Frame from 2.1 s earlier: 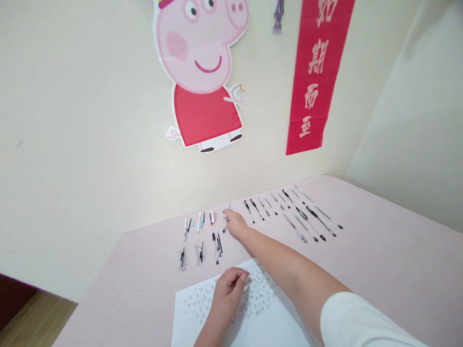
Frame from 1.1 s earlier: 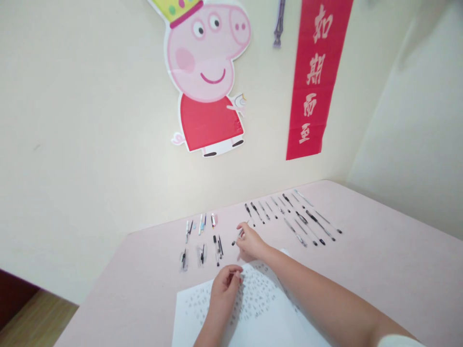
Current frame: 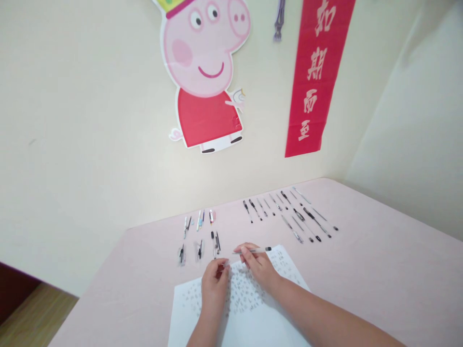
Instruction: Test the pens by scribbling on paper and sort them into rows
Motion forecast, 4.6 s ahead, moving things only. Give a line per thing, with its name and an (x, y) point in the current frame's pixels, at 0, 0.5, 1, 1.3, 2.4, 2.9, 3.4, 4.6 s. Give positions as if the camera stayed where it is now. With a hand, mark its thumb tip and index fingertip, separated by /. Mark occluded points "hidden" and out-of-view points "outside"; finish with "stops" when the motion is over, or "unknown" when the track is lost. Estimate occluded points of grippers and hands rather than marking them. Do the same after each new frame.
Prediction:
clear pen with black end: (253, 251) (248, 254) (244, 254) (243, 254) (239, 254) (235, 259) (236, 262) (281, 225)
right hand: (242, 247)/(236, 255) (236, 256)/(238, 260) (234, 258)/(237, 261) (234, 258)/(238, 261) (240, 249)/(242, 251) (246, 255)/(246, 256) (246, 264)/(244, 264) (287, 231)/(282, 227)

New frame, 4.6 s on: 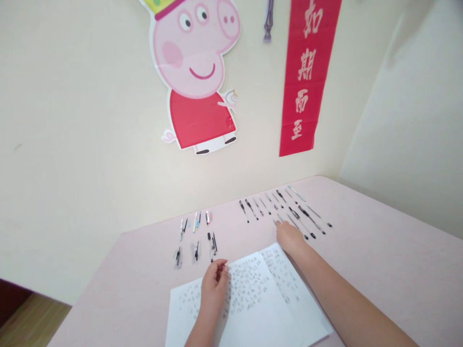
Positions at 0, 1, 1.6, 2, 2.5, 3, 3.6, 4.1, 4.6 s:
clear pen with black end: (276, 224) (280, 234) stops
pen with black grip: (211, 247) (211, 247) (209, 241) (213, 243) (215, 243) (213, 250) (203, 262) (206, 269) (208, 258)
thin black ink refill: (215, 241) (215, 241) (215, 241) (219, 239) (224, 233) (224, 234) (223, 235) (225, 236) (227, 236)
left hand: (229, 266)/(227, 263) (205, 261)/(201, 259) (204, 261)/(200, 260) (204, 261)/(201, 259) (206, 260)/(202, 259) (208, 260)/(204, 258) (203, 258)/(206, 257) (205, 258)/(207, 257) (213, 260)/(213, 257)
right hand: (282, 229)/(277, 226) (223, 258)/(220, 255) (211, 268)/(208, 266) (218, 266)/(216, 267) (222, 252)/(221, 252) (223, 252)/(218, 250) (222, 250)/(217, 248) (230, 244)/(231, 243) (234, 242)/(234, 245)

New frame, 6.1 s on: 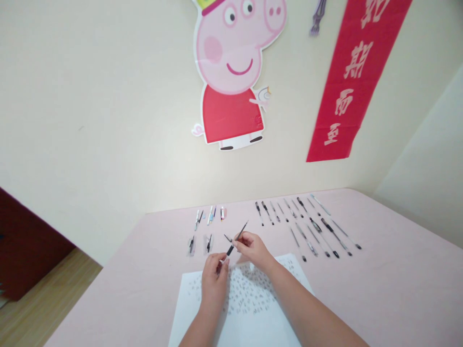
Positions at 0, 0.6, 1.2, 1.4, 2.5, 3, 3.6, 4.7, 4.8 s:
thin black ink refill: (241, 231) (232, 241) hidden hidden hidden hidden hidden hidden hidden
small pen tip cone: (239, 251) (239, 251) (240, 250) (241, 242) (236, 242) (235, 244) hidden hidden hidden
right hand: (233, 242)/(234, 245) (239, 242)/(235, 243) (242, 248)/(239, 250) (241, 244)/(236, 242) (235, 239)/(235, 240) (234, 241)/(235, 242) stops

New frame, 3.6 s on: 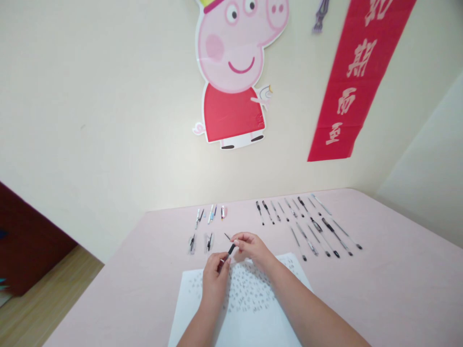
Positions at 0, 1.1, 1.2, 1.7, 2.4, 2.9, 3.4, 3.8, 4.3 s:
pen with black grip: (229, 255) (228, 256) (227, 255) (228, 256) (228, 256) (227, 256) (230, 254) (232, 252) (265, 256)
right hand: (233, 242)/(233, 242) (234, 241)/(233, 242) (234, 241)/(231, 240) (233, 242)/(230, 243) (233, 242)/(230, 245) (232, 242)/(230, 245) (234, 246)/(228, 241) (236, 251)/(226, 245) (250, 262)/(246, 265)

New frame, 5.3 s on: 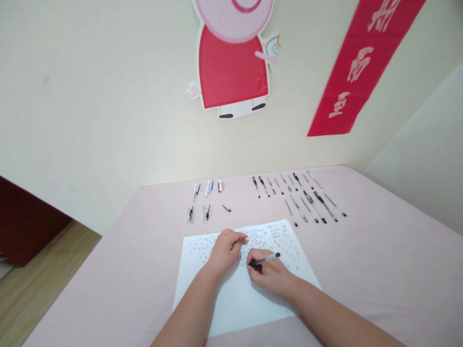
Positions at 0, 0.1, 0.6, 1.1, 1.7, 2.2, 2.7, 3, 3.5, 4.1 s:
pen with black grip: (264, 260) (264, 261) (264, 261) (264, 261) (271, 248) (272, 250) (272, 237) (276, 232) (273, 227) (273, 226)
left hand: (236, 245)/(249, 238) (236, 245)/(249, 239) (236, 245)/(249, 239) (236, 245)/(249, 239) (236, 244)/(248, 239) (234, 242)/(245, 237) (230, 234)/(238, 230) (227, 220)/(231, 216) (231, 210)/(229, 209) (229, 213)/(231, 209)
right hand: (253, 268)/(249, 270) (254, 268)/(249, 271) (255, 270)/(251, 274) (256, 269)/(251, 273) (254, 256)/(252, 256) (257, 248)/(249, 250) (260, 238)/(260, 238) (264, 231)/(263, 233) (272, 223)/(260, 225) (272, 221)/(266, 224)

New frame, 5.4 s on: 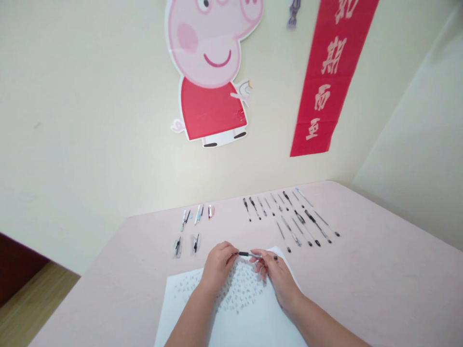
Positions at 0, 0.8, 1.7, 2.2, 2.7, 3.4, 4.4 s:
pen with black grip: (255, 255) (256, 255) (274, 239) (271, 235) (270, 233) (269, 231) (269, 236)
pen cap with black clip: (237, 254) (238, 254) (268, 227) (267, 225) stops
left hand: (236, 255)/(241, 254) (237, 255)/(243, 255) (234, 260)/(239, 253) (234, 259)/(239, 253) (234, 259)/(239, 253) (233, 259)/(238, 253) (216, 224)/(217, 215)
right hand: (262, 250)/(251, 253) (262, 251)/(251, 254) (274, 245)/(268, 236) (276, 251)/(269, 243) (278, 251)/(268, 243) (275, 248)/(267, 240) (256, 265)/(248, 267)

